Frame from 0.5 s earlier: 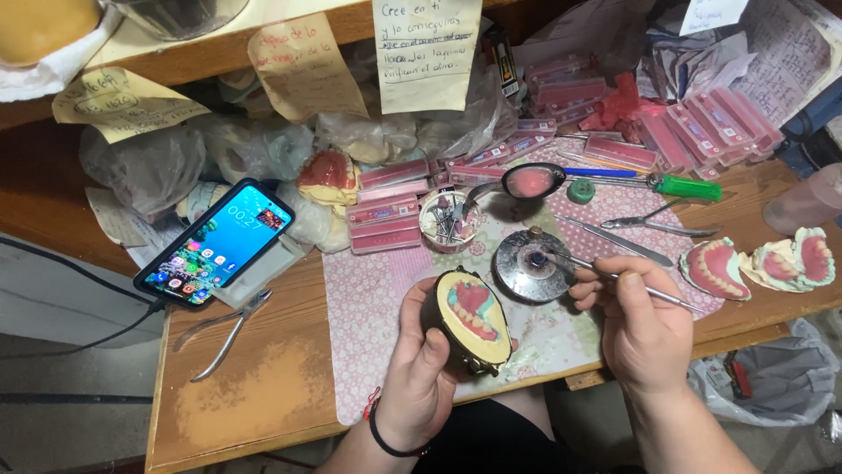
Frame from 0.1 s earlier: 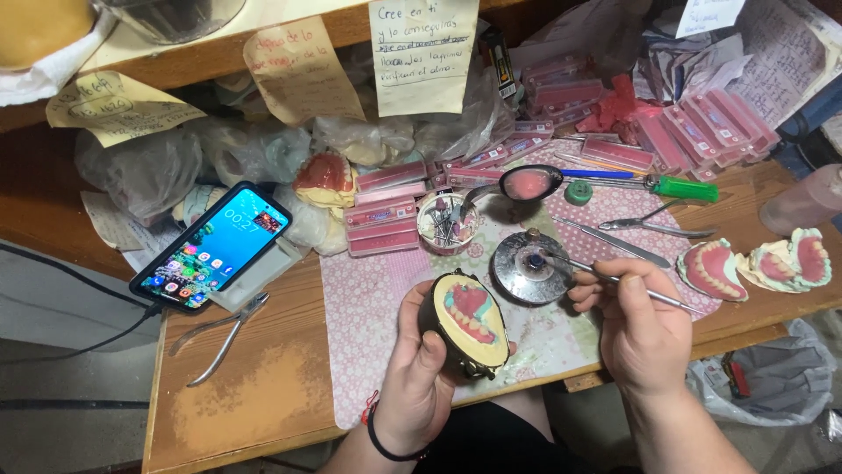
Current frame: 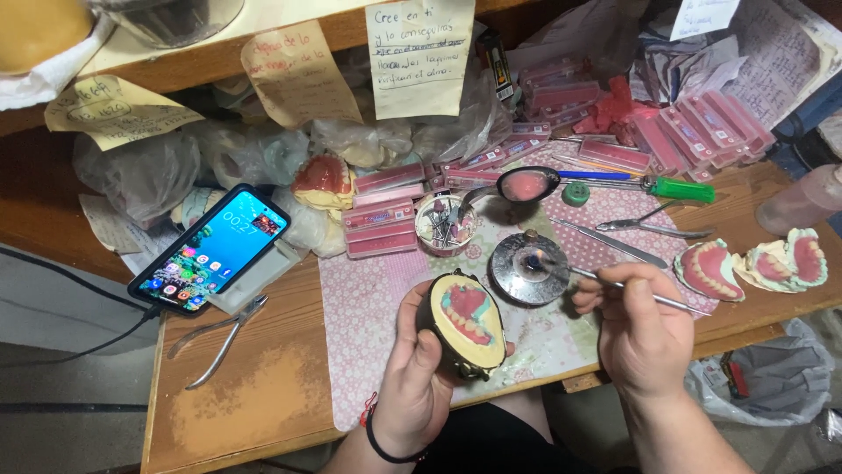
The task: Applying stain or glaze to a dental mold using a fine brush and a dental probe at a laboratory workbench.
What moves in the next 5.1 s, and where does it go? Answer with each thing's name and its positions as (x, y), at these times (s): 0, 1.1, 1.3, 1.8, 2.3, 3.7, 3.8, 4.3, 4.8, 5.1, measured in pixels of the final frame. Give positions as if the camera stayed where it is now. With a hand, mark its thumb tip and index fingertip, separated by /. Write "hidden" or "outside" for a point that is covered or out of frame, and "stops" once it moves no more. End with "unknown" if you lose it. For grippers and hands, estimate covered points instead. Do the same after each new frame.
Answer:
thin metal dental wax spatula: (624, 286) (610, 211) (610, 213) (609, 214) (609, 215) (562, 397) (564, 397) (566, 396) (633, 357) (630, 289)
left hand: (430, 335)/(436, 287) (418, 342)/(438, 288) (418, 342)/(440, 289) (415, 338)/(438, 285) (413, 342)/(439, 287) (419, 343)/(437, 284) (419, 344)/(436, 283) (417, 342)/(438, 283) (412, 336)/(440, 283) (396, 321)/(452, 290)
right hand: (636, 278)/(608, 276) (609, 198)/(586, 196) (609, 201)/(589, 199) (607, 201)/(588, 199) (608, 203)/(586, 199) (563, 411)/(539, 388) (566, 412)/(541, 389) (569, 409)/(546, 391) (632, 363)/(599, 351) (629, 292)/(617, 273)

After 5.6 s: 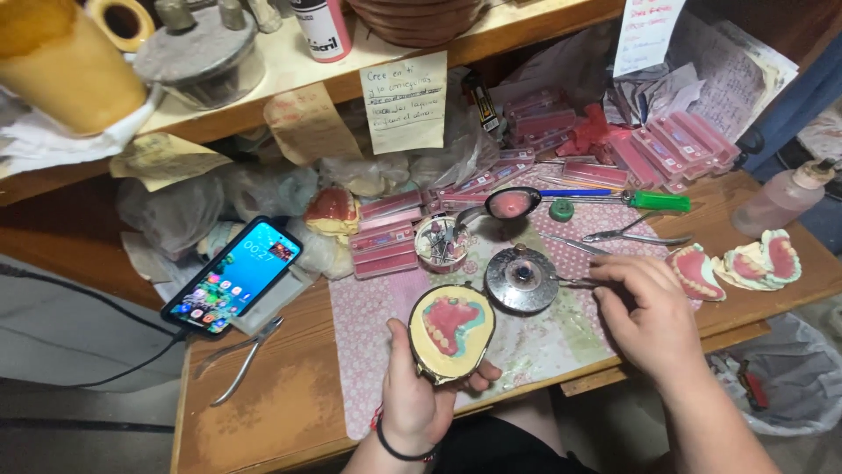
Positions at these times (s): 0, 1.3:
left hand: (387, 325)/(479, 327) outside

